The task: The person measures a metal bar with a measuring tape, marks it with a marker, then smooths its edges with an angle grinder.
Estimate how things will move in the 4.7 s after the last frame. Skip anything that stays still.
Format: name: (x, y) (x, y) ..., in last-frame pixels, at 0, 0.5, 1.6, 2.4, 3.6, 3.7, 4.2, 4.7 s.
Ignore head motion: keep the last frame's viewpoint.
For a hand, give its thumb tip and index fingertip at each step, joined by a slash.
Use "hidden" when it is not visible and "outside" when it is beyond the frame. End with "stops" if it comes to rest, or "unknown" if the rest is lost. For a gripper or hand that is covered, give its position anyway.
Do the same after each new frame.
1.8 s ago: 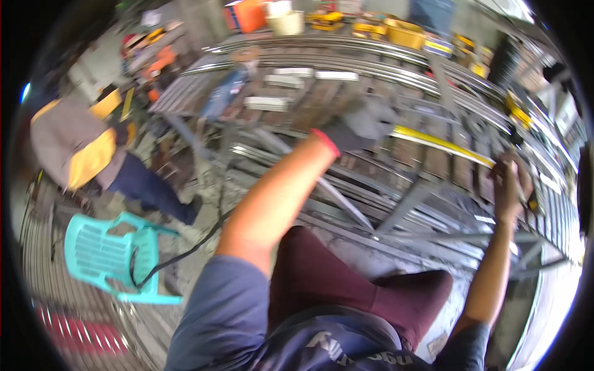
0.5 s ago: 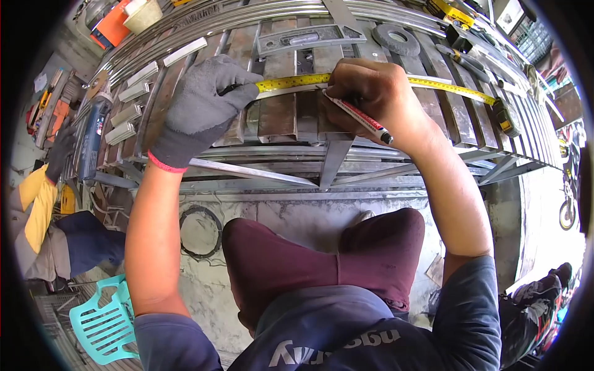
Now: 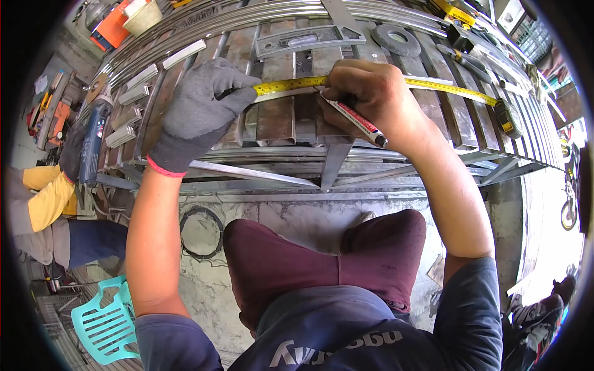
yellow and black tape measure: (507, 119) (506, 118) (503, 106) (564, 162) (506, 98) stops
white and red marker: (354, 118) (353, 118) (514, 126) (539, 149) (511, 101) (512, 102) (514, 105) (511, 96)
steel try square: (336, 29) (336, 29) (336, 29) (336, 29) (341, 12) (343, 10) hidden (179, 291)
left hand: (251, 94)/(253, 87) (247, 92)/(254, 84) (250, 94)/(252, 87) (257, 30)/(255, 24) (347, 49)/(332, 30) (348, 50)/(330, 32) outside (156, 309)/(168, 301)
right hand: (328, 111)/(339, 94) (329, 109)/(339, 94) (513, 94)/(512, 89) (529, 130)/(547, 134) (496, 94)/(518, 95) (497, 93)/(519, 95) (498, 98)/(521, 96) (502, 89)/(521, 86)

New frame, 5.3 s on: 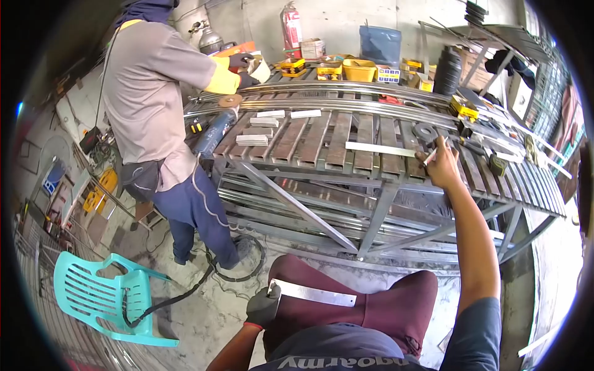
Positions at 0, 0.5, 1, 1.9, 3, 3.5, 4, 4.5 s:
white and red marker: (433, 155) (420, 175) (314, 258) (312, 239) (295, 202) (368, 192) (434, 183) (452, 163)
left hand: (276, 286)/(273, 296) (281, 291)/(270, 294) (236, 276)/(285, 241) (281, 228)/(284, 206) (216, 221)/(219, 179) (109, 220)/(106, 211) (108, 232)/(95, 214) (291, 305)/(272, 280)
right hand: (419, 154)/(435, 144) (408, 164)/(417, 147) (311, 250)/(311, 243) (312, 243)/(313, 228) (308, 206)/(309, 183) (363, 187)/(375, 177) (429, 176)/(447, 160) (448, 159)/(458, 148)

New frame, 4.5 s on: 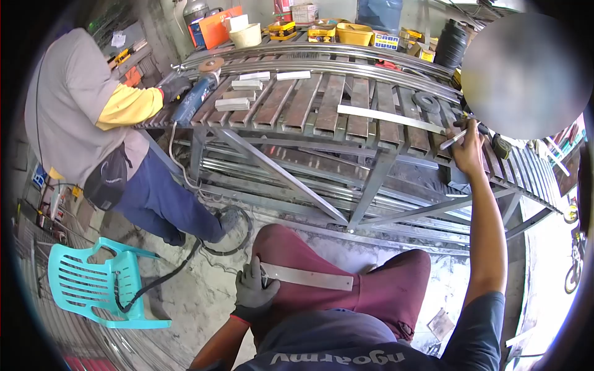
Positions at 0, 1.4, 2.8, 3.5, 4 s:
white and red marker: (456, 138) (454, 139) (429, 135) (433, 146) (432, 148)
long silver metal bar: (394, 118) (394, 118) (398, 119) (414, 137) (414, 138)
steel try square: (295, 276) (271, 279) (389, 160) (396, 149) (394, 154)
left hand: (277, 285)/(257, 258) (113, 174)/(94, 157) (339, 144)/(328, 118) (382, 133)/(369, 116) (385, 132)/(374, 116)
right hand: (451, 133)/(462, 123) (450, 138)/(465, 117) (423, 130)/(436, 117) (416, 142)/(438, 126) (414, 140)/(440, 131)

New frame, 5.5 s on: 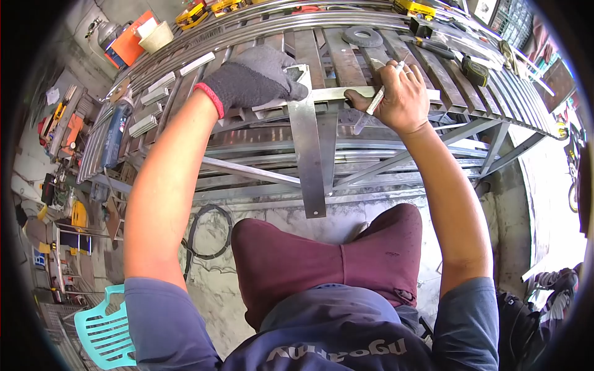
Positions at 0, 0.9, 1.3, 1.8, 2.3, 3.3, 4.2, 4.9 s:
white and red marker: (377, 100) (375, 101) (418, 116) (374, 111) (362, 111) (379, 100) (370, 82) (378, 86)
long silver metal bar: (343, 93) (343, 92) (350, 92) (345, 93) (349, 92) (344, 92) (343, 86) (351, 77)
steel try square: (304, 125) (304, 126) (305, 127) (305, 128) (306, 126) (304, 126) (127, 105) (293, 70)
left hand: (306, 96)/(292, 80) (303, 94)/(296, 74) (307, 94)/(293, 80) (305, 95)/(290, 80) (304, 96)/(288, 80) (304, 95)/(290, 79) (99, 157)/(74, 130) (298, 109)/(301, 74)
right hand: (351, 94)/(380, 79) (351, 92)/(383, 78) (387, 77)/(398, 62) (339, 108)/(344, 94) (330, 108)/(334, 91) (350, 82)/(349, 64) (349, 77)/(361, 50) (358, 84)/(374, 60)

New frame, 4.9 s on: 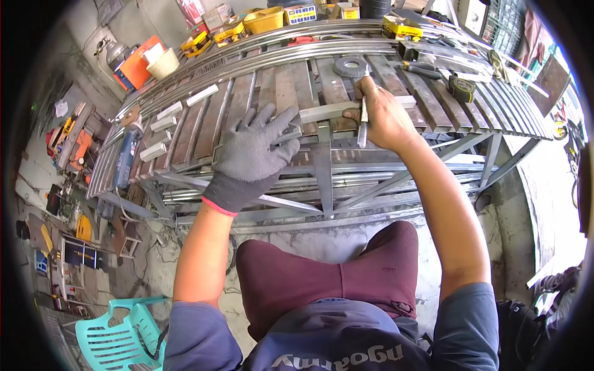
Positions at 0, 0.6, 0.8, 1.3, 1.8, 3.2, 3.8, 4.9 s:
white and red marker: (364, 116) (367, 117) (367, 118) (368, 118) (366, 118) (372, 111) (342, 118) (376, 102)
left hand: (291, 142)/(293, 110) (288, 155)/(293, 122) (287, 151)/(293, 119) (285, 148)/(294, 117) (287, 150)/(295, 118) (287, 147)/(289, 122) stops
right hand: (345, 115)/(360, 91) (345, 116)/(363, 92) (344, 116)/(362, 91) (345, 115)/(362, 91) (345, 115)/(363, 92) (361, 100)/(363, 81) (318, 124)/(319, 109) (369, 92)/(361, 76)

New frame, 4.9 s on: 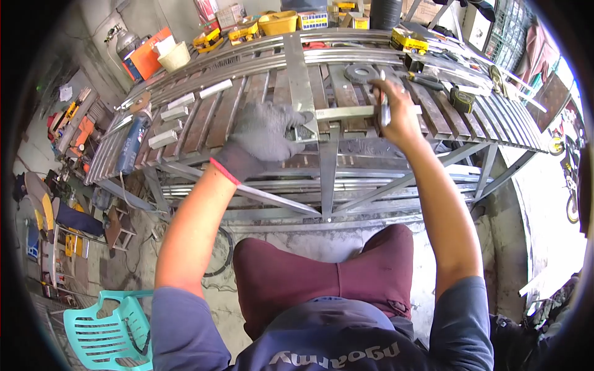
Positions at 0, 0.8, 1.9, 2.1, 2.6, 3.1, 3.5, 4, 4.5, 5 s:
white and red marker: (384, 107) (379, 103) (246, 286) (258, 280) (345, 241) (349, 254) (336, 238) (405, 85) (355, 94) (364, 95)
steel try square: (300, 95) (301, 69) stops
left hand: (302, 144)/(303, 118) (279, 85)/(275, 49) (246, 291)/(221, 266) (258, 284)/(245, 271) (261, 264)/(269, 256) (264, 259)/(265, 238) (286, 256)/(286, 243) (264, 270)/(235, 236) (182, 241)/(150, 216) (142, 148)/(136, 149)
right hand: (378, 98)/(372, 82) (381, 107)/(375, 81) (269, 265)/(268, 255) (286, 261)/(286, 249) (339, 242)/(339, 233) (326, 266)/(339, 242) (314, 233)/(325, 236) (397, 91)/(401, 76) (369, 87)/(356, 76) (488, 244)/(502, 212)

